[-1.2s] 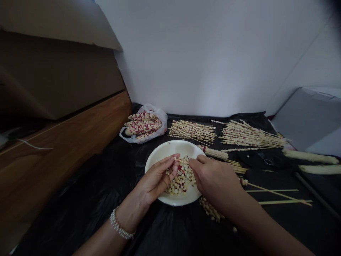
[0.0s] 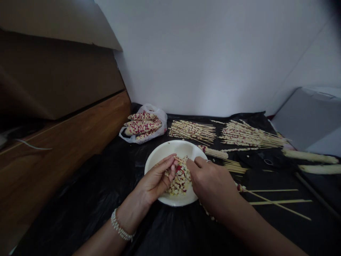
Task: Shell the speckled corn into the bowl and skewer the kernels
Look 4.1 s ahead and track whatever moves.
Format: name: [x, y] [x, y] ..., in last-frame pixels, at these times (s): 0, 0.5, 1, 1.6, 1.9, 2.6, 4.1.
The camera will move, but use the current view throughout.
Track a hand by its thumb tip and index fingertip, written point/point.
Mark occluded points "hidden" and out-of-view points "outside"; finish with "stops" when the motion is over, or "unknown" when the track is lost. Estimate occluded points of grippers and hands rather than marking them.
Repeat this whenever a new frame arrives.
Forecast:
bamboo skewer threaded with corn kernels: [242, 188] [244, 190] [242, 191] [239, 195] [236, 193] [240, 190] [241, 190]
left hand: [173, 159]/[174, 155] [172, 160]/[172, 155] [173, 159]/[173, 156] [175, 161]/[174, 157] [180, 164]/[180, 159] [176, 166]/[178, 158] [171, 158]/[174, 157]

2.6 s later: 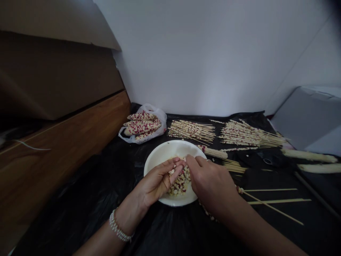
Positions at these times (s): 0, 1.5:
left hand: [175, 166]/[177, 158] [171, 158]/[174, 157]

